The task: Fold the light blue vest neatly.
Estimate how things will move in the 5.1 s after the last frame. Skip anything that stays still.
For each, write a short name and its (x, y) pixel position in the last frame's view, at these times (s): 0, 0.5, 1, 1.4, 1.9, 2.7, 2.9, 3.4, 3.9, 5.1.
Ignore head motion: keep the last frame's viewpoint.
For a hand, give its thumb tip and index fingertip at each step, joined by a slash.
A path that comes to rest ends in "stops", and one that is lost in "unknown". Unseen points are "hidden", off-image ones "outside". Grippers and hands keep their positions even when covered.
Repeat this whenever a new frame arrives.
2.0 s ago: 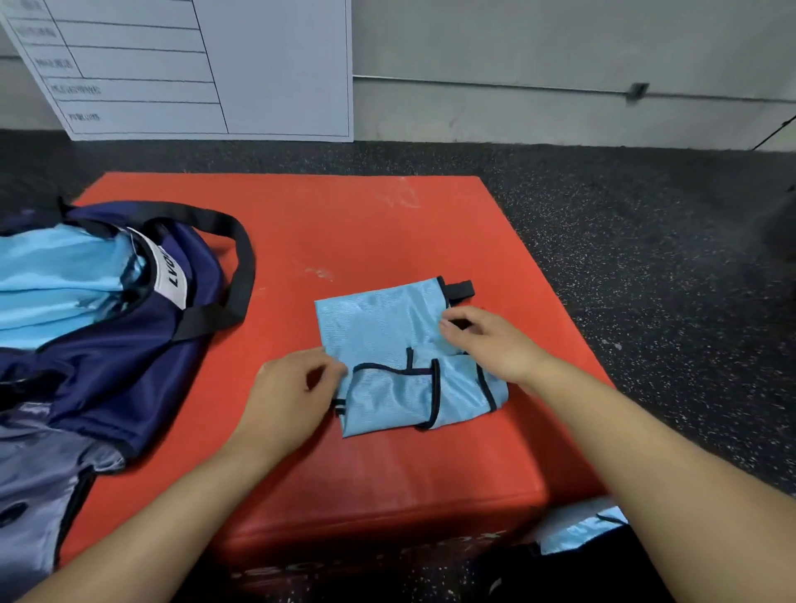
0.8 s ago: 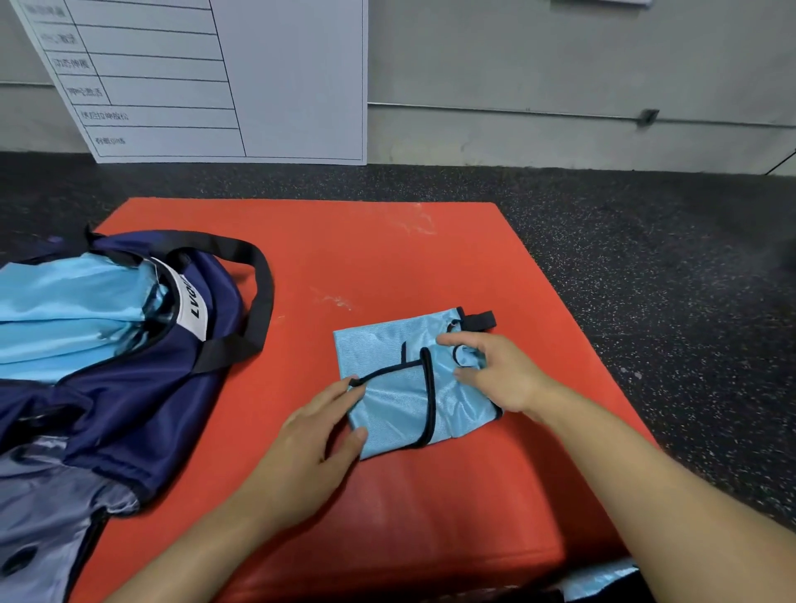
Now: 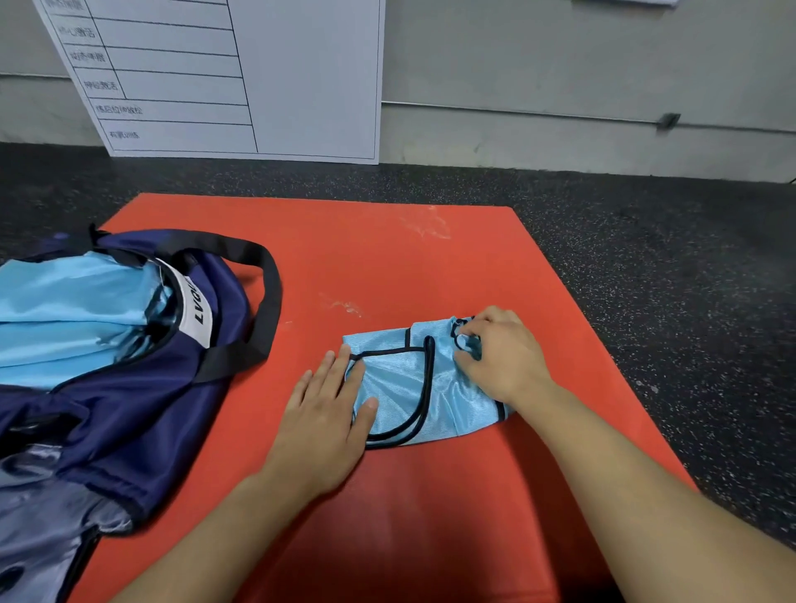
light blue vest with black trim: (420, 383) (415, 380) (429, 382) (428, 383) (425, 382) (438, 378) (446, 387) (459, 377) (456, 369) (452, 359)
left hand: (371, 399)/(362, 357) (363, 403)/(355, 357) (342, 383)/(329, 341) (327, 390)/(319, 361) (346, 364)/(343, 323) (366, 414)/(384, 386) (379, 440)/(396, 407) (409, 438)/(414, 361) (402, 371)/(387, 312) (414, 370)/(429, 344)
right hand: (458, 347)/(459, 330) (447, 319)/(453, 301) (374, 365)/(389, 323) (342, 383)/(347, 337) (449, 413)/(434, 382) (490, 419)/(474, 359) (492, 446)/(465, 415) (515, 397)/(518, 414) (493, 353)/(498, 360) (488, 372)/(475, 347)

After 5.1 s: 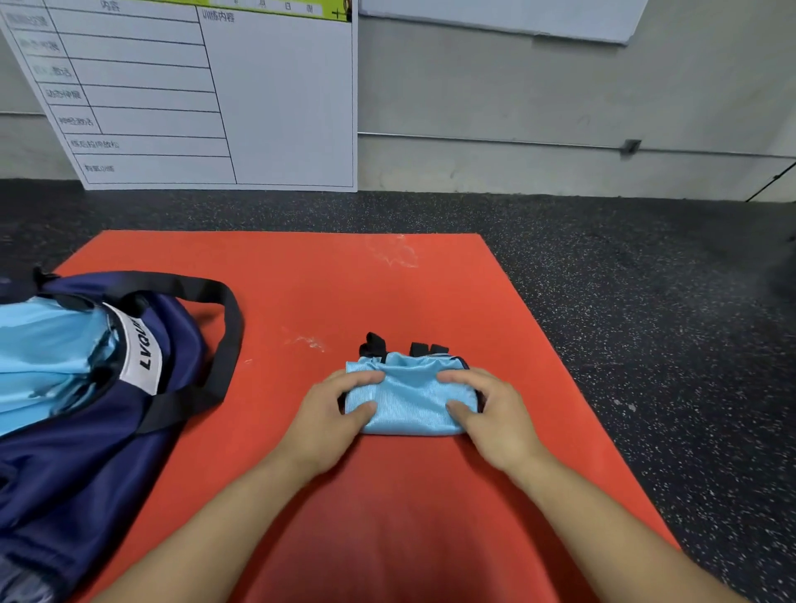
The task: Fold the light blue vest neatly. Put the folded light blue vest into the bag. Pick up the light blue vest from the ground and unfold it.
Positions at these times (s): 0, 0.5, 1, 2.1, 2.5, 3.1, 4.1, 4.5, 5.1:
light blue vest with black trim: (410, 394) (363, 381) (19, 407) outside outside outside outside stops
left hand: (373, 406)/(386, 380) (318, 398)/(327, 353) outside outside outside outside (256, 367)/(274, 259) outside/(750, 398) outside
right hand: (448, 405)/(434, 380) (414, 398)/(407, 357) (156, 409)/(128, 348) outside outside outside (369, 379)/(376, 311) outside/(759, 426) outside

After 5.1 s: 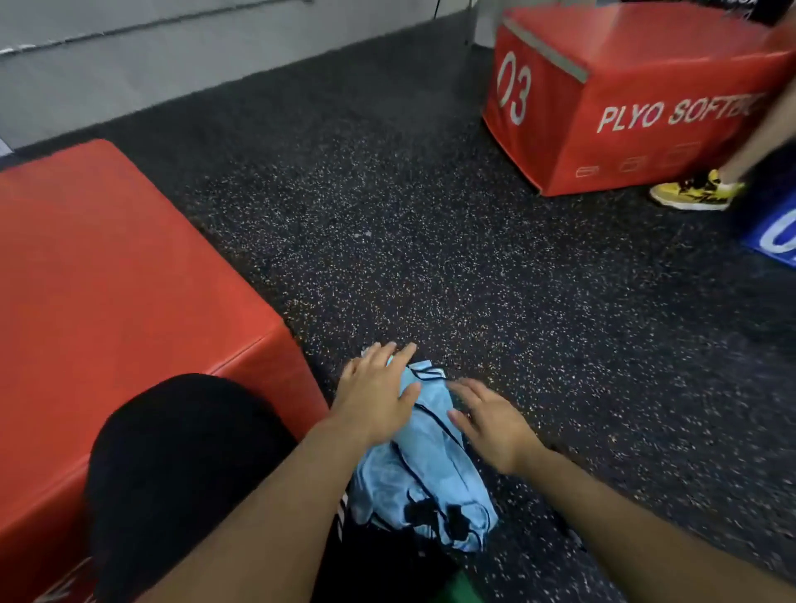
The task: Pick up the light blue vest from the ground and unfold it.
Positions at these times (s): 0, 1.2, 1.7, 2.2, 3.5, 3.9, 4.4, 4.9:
light blue vest with black trim: (423, 460) (439, 452) (442, 383) (238, 205) outside hidden hidden hidden
left hand: (417, 376)/(412, 337) (446, 412)/(441, 382) (355, 304)/(348, 266) (148, 220)/(149, 160) unknown
right hand: (449, 409)/(449, 382) (513, 488)/(485, 465) (482, 333)/(450, 306) (327, 46)/outside unknown

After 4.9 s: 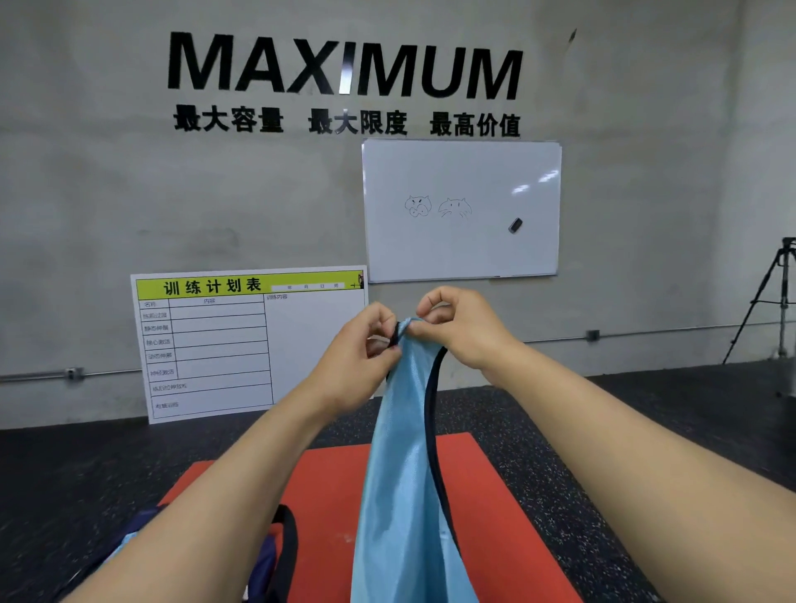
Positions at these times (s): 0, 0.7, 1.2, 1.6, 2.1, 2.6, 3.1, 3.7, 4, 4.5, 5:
light blue vest with black trim: (405, 497) (390, 516) (352, 518) (300, 503) (286, 526) (310, 504) (360, 464) (412, 555) (414, 580) (399, 596) (392, 576)
left hand: (390, 350)/(387, 342) (369, 342)/(396, 323) (301, 333)/(331, 311) (251, 316)/(277, 298) (246, 318)/(277, 298) (224, 308)/(249, 292) (176, 198)/(195, 174) (212, 236)/(233, 201) (271, 329)/(290, 308) (305, 457)/(318, 444) (331, 459)/(329, 445)
right hand: (405, 328)/(419, 318) (397, 471)/(402, 454) (434, 592)/(433, 583) (449, 514)/(448, 509) (340, 594)/(341, 574) (448, 401)/(448, 406) (537, 208)/(541, 210) (627, 238)/(577, 234) (563, 333)/(524, 335) (482, 444)/(456, 450) (445, 457)/(430, 456)

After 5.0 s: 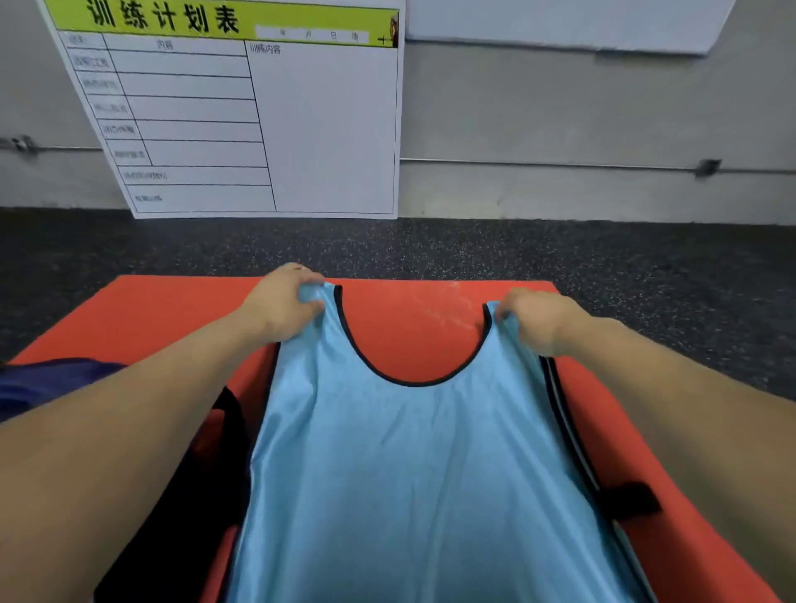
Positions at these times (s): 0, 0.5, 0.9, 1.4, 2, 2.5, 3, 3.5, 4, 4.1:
light blue vest with black trim: (417, 497) (415, 499) (411, 506) (420, 573) outside outside outside (430, 545) stops
left hand: (321, 303)/(320, 279) (389, 412)/(371, 373) (377, 483)/(358, 443) outside/(342, 554) outside outside outside (269, 585)/(262, 587) outside/(240, 577) outside/(224, 572)
right hand: (528, 324)/(497, 318) (410, 415)/(418, 379) (436, 460)/(445, 441) outside/(473, 534) outside outside outside (664, 589)/(662, 587) outside/(632, 565) outside/(650, 567)

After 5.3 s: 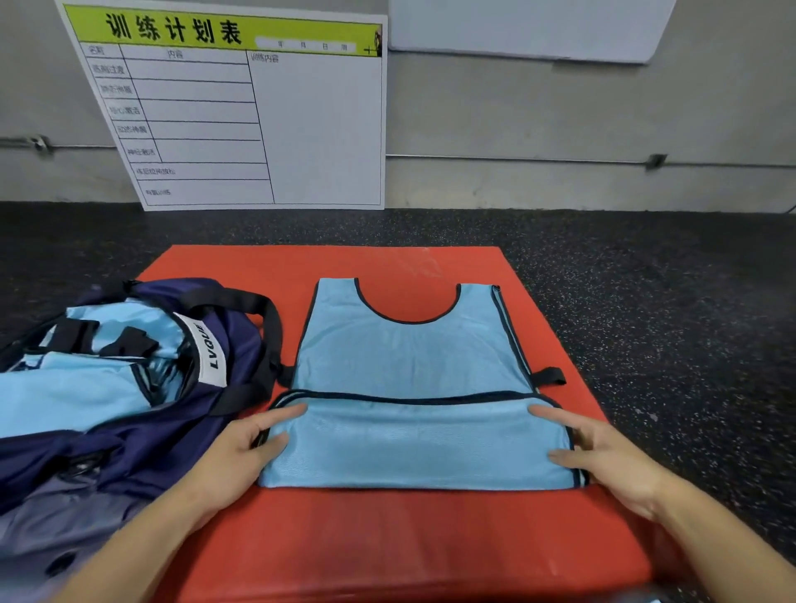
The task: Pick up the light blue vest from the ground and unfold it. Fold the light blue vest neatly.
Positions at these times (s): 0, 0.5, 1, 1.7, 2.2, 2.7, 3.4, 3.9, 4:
light blue vest with black trim: (413, 392) (419, 490) (431, 471) (421, 418) (418, 417) (422, 416) (420, 416) (427, 417) (427, 417)
left hand: (288, 438)/(307, 409) (263, 567)/(283, 507) (267, 442)/(291, 397) (314, 361)/(330, 330) (404, 375)/(397, 359) (359, 369)/(339, 344) (382, 423)/(362, 394) (306, 492)/(293, 462) (294, 520)/(282, 489)
right hand: (550, 465)/(529, 415) outside/(554, 521) (615, 503)/(575, 421) (537, 377)/(515, 340) (427, 354)/(429, 331) (493, 365)/(503, 341) (423, 432)/(429, 390) (439, 430)/(441, 393) (399, 427)/(397, 394)

